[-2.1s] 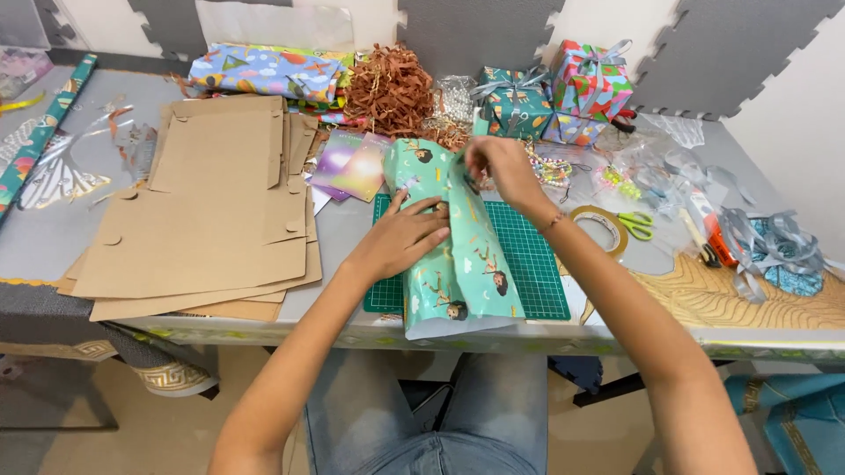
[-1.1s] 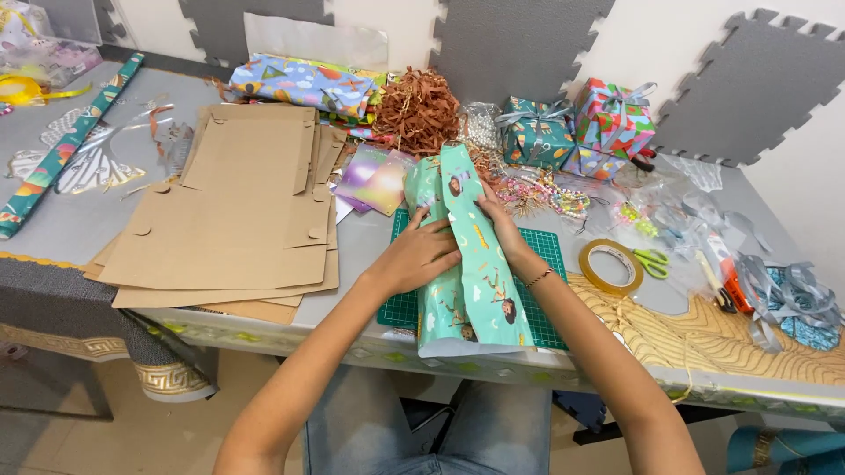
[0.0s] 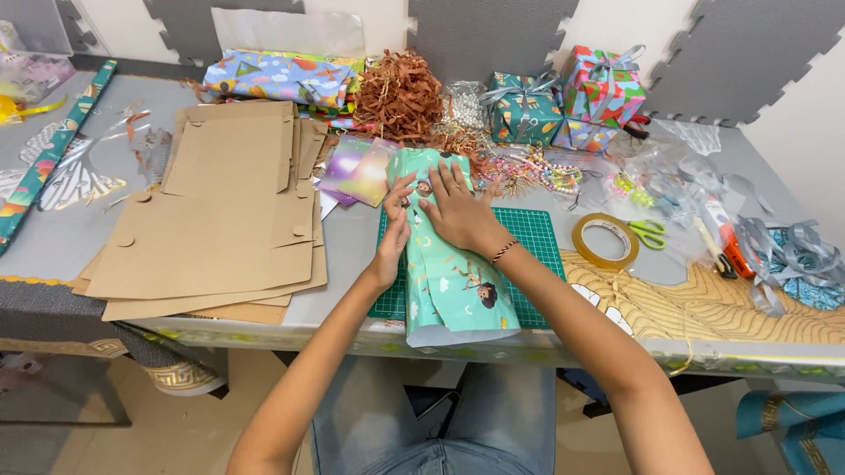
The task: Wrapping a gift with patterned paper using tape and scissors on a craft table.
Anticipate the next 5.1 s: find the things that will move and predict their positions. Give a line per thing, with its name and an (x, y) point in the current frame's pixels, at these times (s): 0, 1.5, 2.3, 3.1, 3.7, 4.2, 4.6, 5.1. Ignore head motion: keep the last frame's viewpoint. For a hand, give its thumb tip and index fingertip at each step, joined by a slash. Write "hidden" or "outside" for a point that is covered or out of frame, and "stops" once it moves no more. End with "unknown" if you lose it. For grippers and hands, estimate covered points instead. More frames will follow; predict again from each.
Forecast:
left hand: (402, 209)/(415, 191) (437, 225)/(395, 181) (444, 229)/(392, 189) (423, 234)/(380, 193) (425, 232)/(377, 193) (427, 231)/(379, 193) stops
right hand: (420, 198)/(428, 170) (422, 221)/(425, 225) (430, 186)/(428, 191) (414, 204)/(425, 207) (404, 212)/(410, 212) (408, 204)/(414, 207) (405, 211)/(417, 214) (405, 213)/(417, 218)

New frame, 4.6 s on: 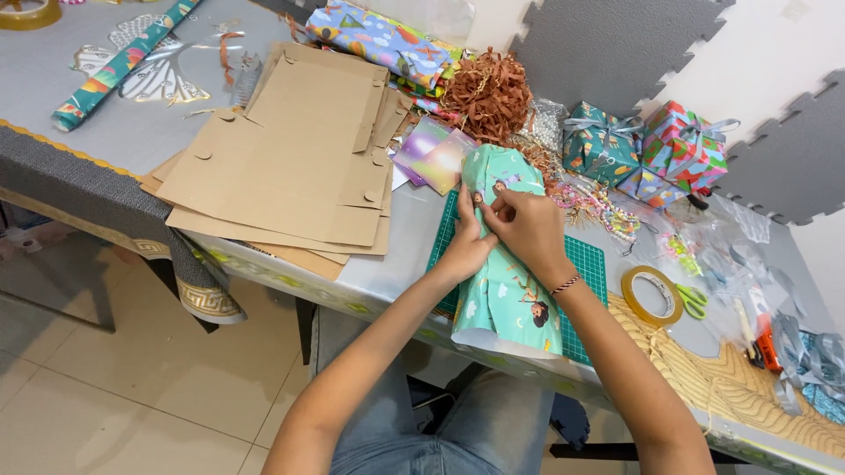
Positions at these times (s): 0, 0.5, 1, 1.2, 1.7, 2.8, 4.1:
left hand: (498, 235)/(463, 184) (493, 238)/(465, 184) (501, 234)/(462, 182) (500, 234)/(462, 182) (501, 234)/(461, 182) (499, 222)/(462, 182) (503, 290)/(531, 271)
right hand: (486, 207)/(496, 214) (483, 209)/(493, 217) (531, 201)/(497, 194) (530, 221)/(493, 208) (512, 225)/(484, 214) (584, 205)/(566, 170) (527, 298)/(532, 270)

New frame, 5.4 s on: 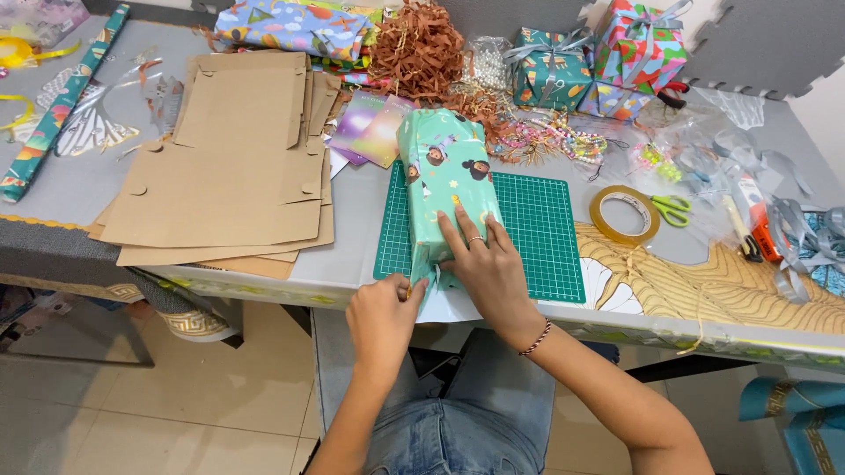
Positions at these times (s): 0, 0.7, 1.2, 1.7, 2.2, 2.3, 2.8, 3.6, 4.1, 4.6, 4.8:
left hand: (424, 285)/(411, 293) (416, 300)/(403, 303) (420, 311)/(410, 259) (423, 307)/(433, 288) (496, 287)/(486, 286) (497, 284)/(490, 284) (508, 296)/(500, 292) (424, 285)/(408, 273) (421, 272)/(409, 263) stops
right hand: (442, 264)/(434, 215) (449, 270)/(437, 217) (455, 316)/(432, 233) (468, 274)/(475, 266) (468, 263)/(470, 257) (468, 263)/(468, 256) (466, 265)/(469, 258) (457, 277)/(468, 269) (449, 274)/(469, 275) (458, 274)/(471, 271) (457, 264)/(473, 266)

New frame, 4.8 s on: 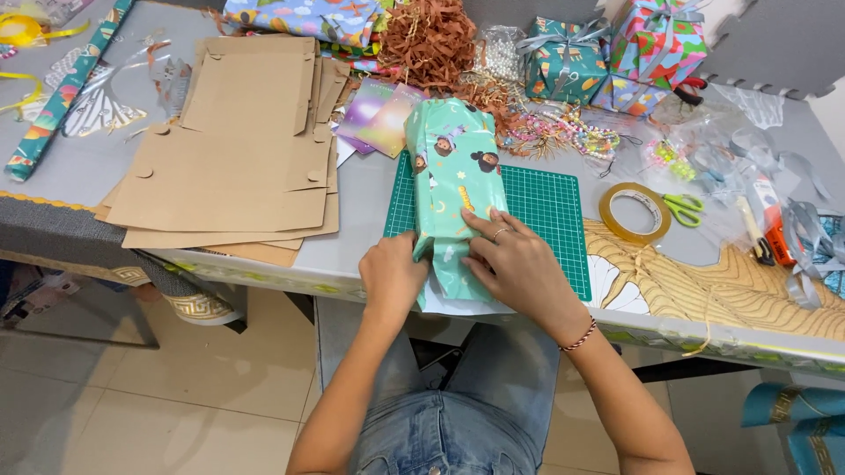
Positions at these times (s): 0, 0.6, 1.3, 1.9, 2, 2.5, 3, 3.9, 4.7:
left hand: (421, 264)/(413, 254) (442, 259)/(409, 244) (459, 245)/(456, 227) (462, 247)/(453, 230) (462, 246)/(452, 230) (462, 256)/(454, 228) (458, 251)/(455, 226) (438, 265)/(453, 220) (450, 272)/(456, 222)
right hand: (464, 259)/(480, 261) (450, 264)/(461, 254) (497, 241)/(491, 220) (497, 250)/(503, 240) (496, 253)/(505, 244) (496, 263)/(511, 242) (491, 271)/(512, 228) (479, 268)/(476, 213) (491, 291)/(476, 217)

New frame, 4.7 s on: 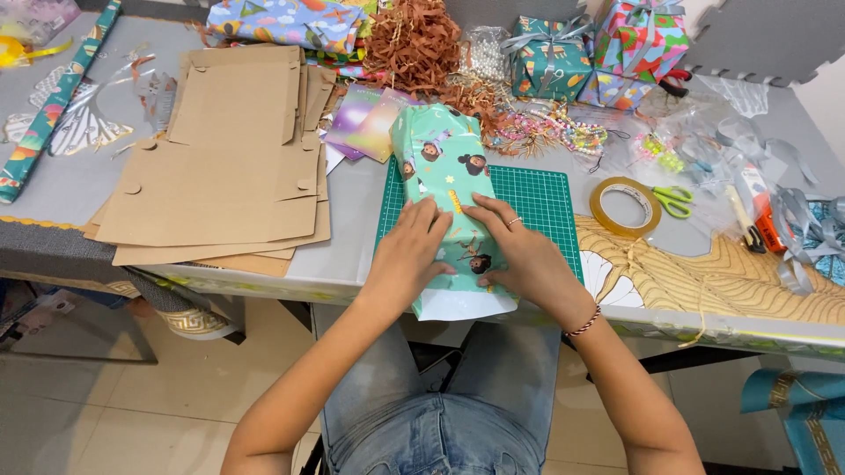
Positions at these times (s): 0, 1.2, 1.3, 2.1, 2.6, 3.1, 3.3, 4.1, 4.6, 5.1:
left hand: (444, 272)/(447, 222) (429, 254)/(409, 258) (429, 253)/(409, 257) (430, 273)/(406, 238) (422, 249)/(409, 267) (421, 259)/(415, 275) (420, 261)/(413, 278) (425, 271)/(421, 291) (435, 263)/(429, 281) (447, 282)/(438, 304)
right hand: (484, 289)/(466, 216) (447, 262)/(434, 205) (447, 262)/(433, 202) (437, 252)/(431, 202) (431, 248)/(432, 199) (425, 243)/(435, 198) stops

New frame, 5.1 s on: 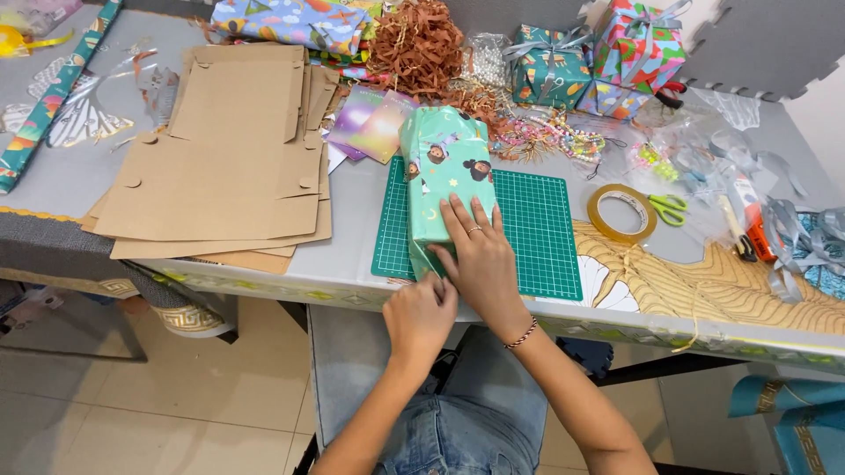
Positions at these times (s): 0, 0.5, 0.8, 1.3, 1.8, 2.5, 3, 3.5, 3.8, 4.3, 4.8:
left hand: (448, 284)/(438, 307) (446, 310)/(434, 338) (433, 258)/(425, 276) (429, 259)/(427, 282) (429, 260)/(444, 277) (427, 294)/(437, 327) (458, 296)/(452, 338) (464, 307)/(457, 343) (413, 264)/(403, 265) (423, 264)/(408, 266) (446, 262)/(453, 238)
right hand: (426, 245)/(439, 202) (430, 245)/(443, 202) (427, 246)/(441, 202) (429, 248)/(439, 207) (437, 279)/(459, 264) (456, 268)/(464, 265) (458, 266)/(465, 263) (460, 268)/(468, 268) (460, 268)/(468, 268) (453, 274)/(468, 272) (453, 274)/(471, 274)

